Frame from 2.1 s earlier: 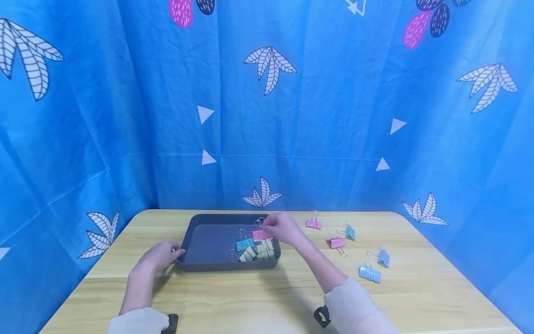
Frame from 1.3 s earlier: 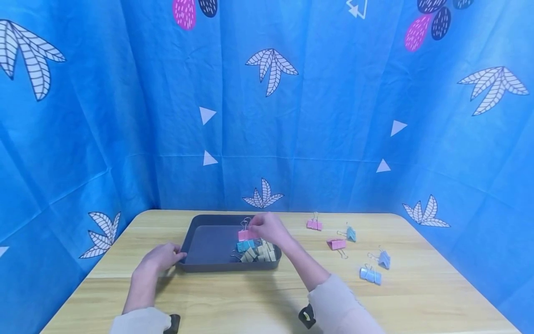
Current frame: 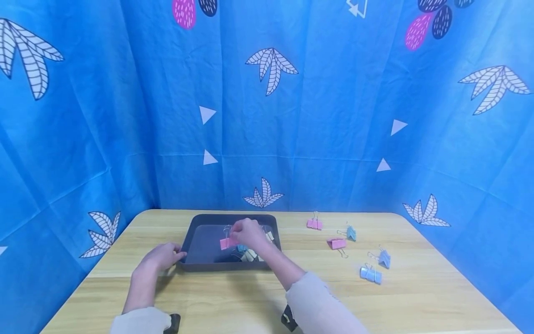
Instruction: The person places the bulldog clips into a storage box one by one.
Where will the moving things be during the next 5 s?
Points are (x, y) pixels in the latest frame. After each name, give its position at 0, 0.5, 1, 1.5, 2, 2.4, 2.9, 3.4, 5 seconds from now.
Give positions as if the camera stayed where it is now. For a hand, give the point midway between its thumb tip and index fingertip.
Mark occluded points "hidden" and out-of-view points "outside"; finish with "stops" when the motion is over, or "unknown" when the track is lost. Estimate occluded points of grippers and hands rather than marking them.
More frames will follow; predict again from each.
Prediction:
pink bulldog clip: (228, 243) (222, 249) (221, 252) (225, 256) (227, 258) stops
right hand: (227, 237) (221, 242) (219, 246) (224, 251) (225, 253) (226, 251) (230, 243) (246, 232) (325, 225)

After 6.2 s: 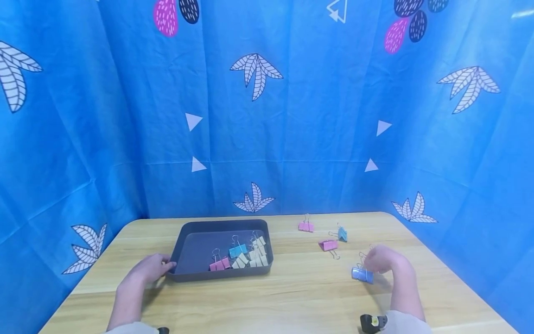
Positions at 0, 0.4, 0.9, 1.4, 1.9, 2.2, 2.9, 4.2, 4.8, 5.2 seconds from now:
blue bulldog clip: (362, 275) (363, 272) (364, 271) (363, 268) (360, 262) (353, 254) (333, 242) (307, 230) (293, 227) (285, 228)
right hand: (364, 268) (367, 271) (366, 269) (364, 265) (360, 258) (352, 250) (333, 240) (307, 226) (293, 222) (285, 223)

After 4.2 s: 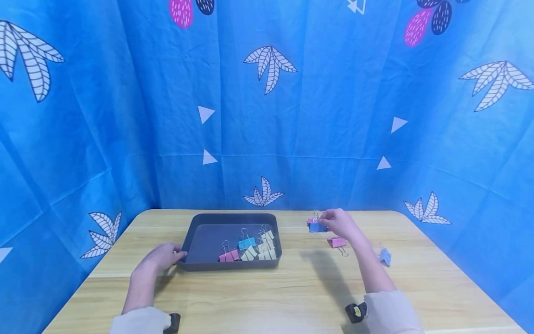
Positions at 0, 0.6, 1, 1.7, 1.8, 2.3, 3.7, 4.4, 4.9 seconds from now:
blue bulldog clip: (318, 227) (304, 223) (296, 224) (285, 222) (284, 222) (274, 223) (249, 231) (238, 237) (232, 245)
right hand: (317, 223) (302, 219) (295, 218) (283, 218) (281, 218) (272, 218) (246, 224) (234, 231) (228, 238)

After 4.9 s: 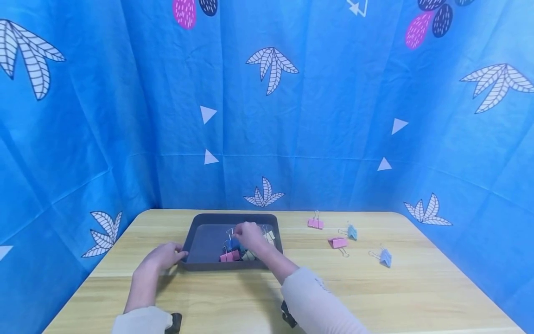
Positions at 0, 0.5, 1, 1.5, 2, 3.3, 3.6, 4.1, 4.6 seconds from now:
right hand: (229, 238) (227, 244) (228, 242) (247, 228) (275, 217) (346, 240) (340, 241) (338, 238) (337, 244)

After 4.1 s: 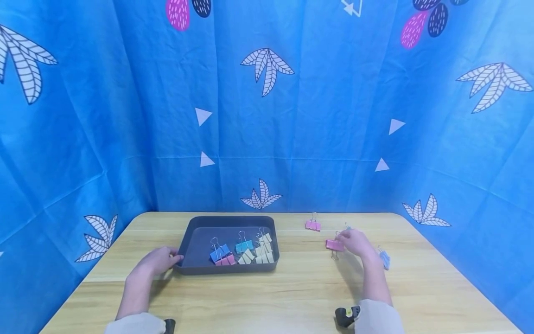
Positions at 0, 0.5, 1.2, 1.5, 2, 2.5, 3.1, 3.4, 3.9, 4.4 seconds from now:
pink bulldog clip: (335, 245) (333, 249) (334, 255) (333, 258) (334, 259) (334, 252) (324, 245) (318, 243) (309, 241) (303, 236)
right hand: (335, 240) (334, 247) (334, 254) (332, 254) (333, 254) (334, 247) (324, 240) (317, 238) (308, 236) (303, 231)

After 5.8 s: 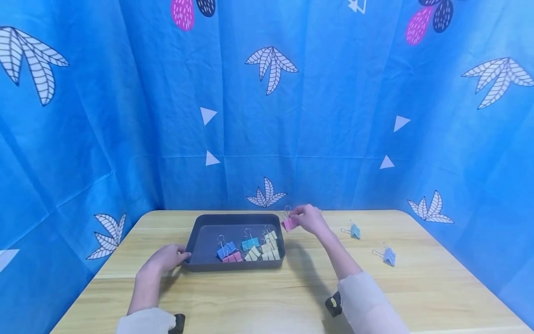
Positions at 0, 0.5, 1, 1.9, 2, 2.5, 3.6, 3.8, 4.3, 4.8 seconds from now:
pink bulldog clip: (290, 224) (283, 221) (272, 222) (255, 224) (254, 224) (246, 222) (238, 228) (239, 235) (238, 240) (238, 240)
right hand: (289, 218) (280, 215) (269, 215) (253, 217) (252, 217) (244, 216) (237, 221) (236, 228) stops

